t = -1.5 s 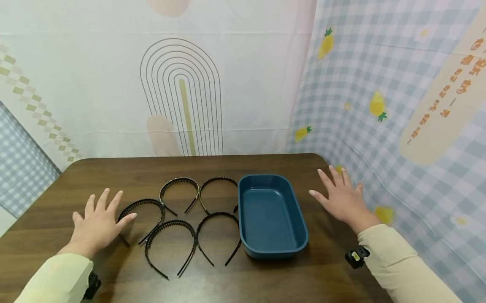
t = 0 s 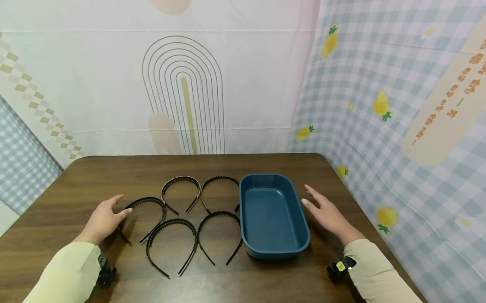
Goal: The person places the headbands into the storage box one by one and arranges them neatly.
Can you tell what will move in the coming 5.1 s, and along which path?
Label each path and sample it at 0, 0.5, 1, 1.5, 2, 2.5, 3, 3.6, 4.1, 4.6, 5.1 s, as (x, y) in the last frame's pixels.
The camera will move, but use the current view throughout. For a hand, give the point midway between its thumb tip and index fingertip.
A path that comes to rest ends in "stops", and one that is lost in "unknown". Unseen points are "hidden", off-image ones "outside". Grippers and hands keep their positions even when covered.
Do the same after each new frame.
black toothed headband: (143, 217) (143, 217) (143, 217) (143, 217) (143, 218) (140, 219) (135, 215) (142, 207) (150, 198) (166, 194) (190, 193)
left hand: (130, 201) (130, 203) (129, 205) (129, 207) (127, 208) (126, 211) (120, 208) (126, 201) (133, 193) (150, 188) (174, 187)
right hand: (306, 191) (300, 195) (300, 198) stops

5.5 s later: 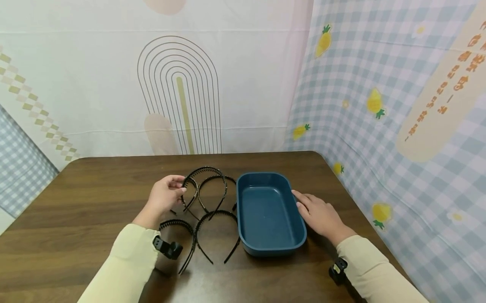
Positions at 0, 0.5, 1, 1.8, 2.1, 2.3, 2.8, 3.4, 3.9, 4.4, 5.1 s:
black toothed headband: (204, 190) (222, 193) (240, 193) (259, 193) (263, 194) (264, 194) (268, 195) (271, 198) stops
left hand: (188, 184) (206, 185) (224, 184) (242, 185) (246, 186) (247, 186) (252, 186) (255, 186) stops

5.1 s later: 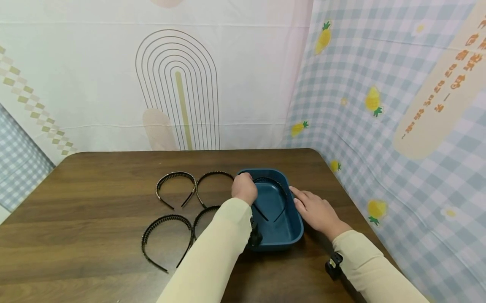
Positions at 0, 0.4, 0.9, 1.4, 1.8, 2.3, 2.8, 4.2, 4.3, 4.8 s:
black toothed headband: (267, 197) (267, 197) (267, 197) (264, 202) (263, 206) stops
left hand: (254, 185) (254, 184) (254, 183) (255, 187) (256, 188) (258, 181) (260, 170) (225, 168) (222, 170) (210, 179)

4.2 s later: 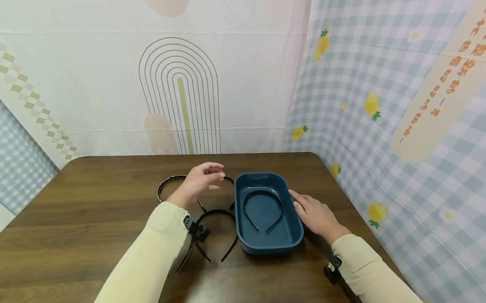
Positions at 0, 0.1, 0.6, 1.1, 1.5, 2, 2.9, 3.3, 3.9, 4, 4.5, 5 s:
left hand: (225, 172) (223, 173) (211, 182) (201, 191) (195, 198) (187, 206) (175, 217) (173, 220) (171, 221) (170, 221) (169, 222) (166, 224)

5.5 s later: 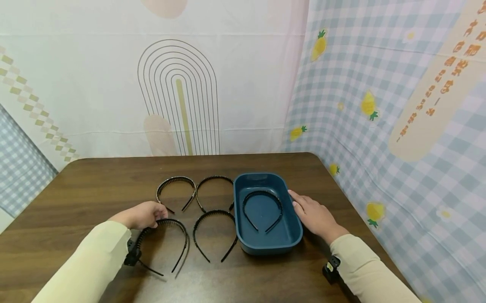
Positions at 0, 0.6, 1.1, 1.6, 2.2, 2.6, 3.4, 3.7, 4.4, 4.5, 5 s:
black toothed headband: (161, 244) (165, 240) (175, 233) (184, 225) (195, 218) (207, 211) (232, 205) (241, 203) (256, 205) (257, 205) (261, 207)
left hand: (162, 223) (166, 219) (176, 211) (185, 203) (194, 194) (206, 187) (231, 180) (238, 177) (252, 181) (255, 180) (260, 181)

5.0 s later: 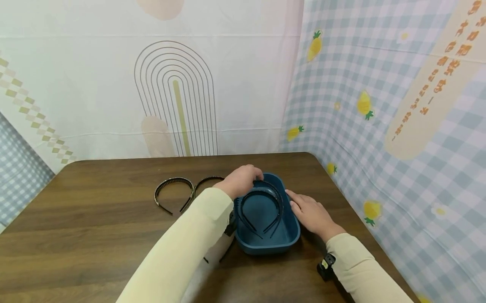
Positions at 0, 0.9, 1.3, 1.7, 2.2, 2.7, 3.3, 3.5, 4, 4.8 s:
black toothed headband: (259, 207) (264, 214) (264, 216) (261, 217) (262, 219) stops
left hand: (258, 181) (265, 188) (265, 191) (264, 192) (264, 195) (265, 197) (265, 196) (265, 197) (265, 193) (249, 179)

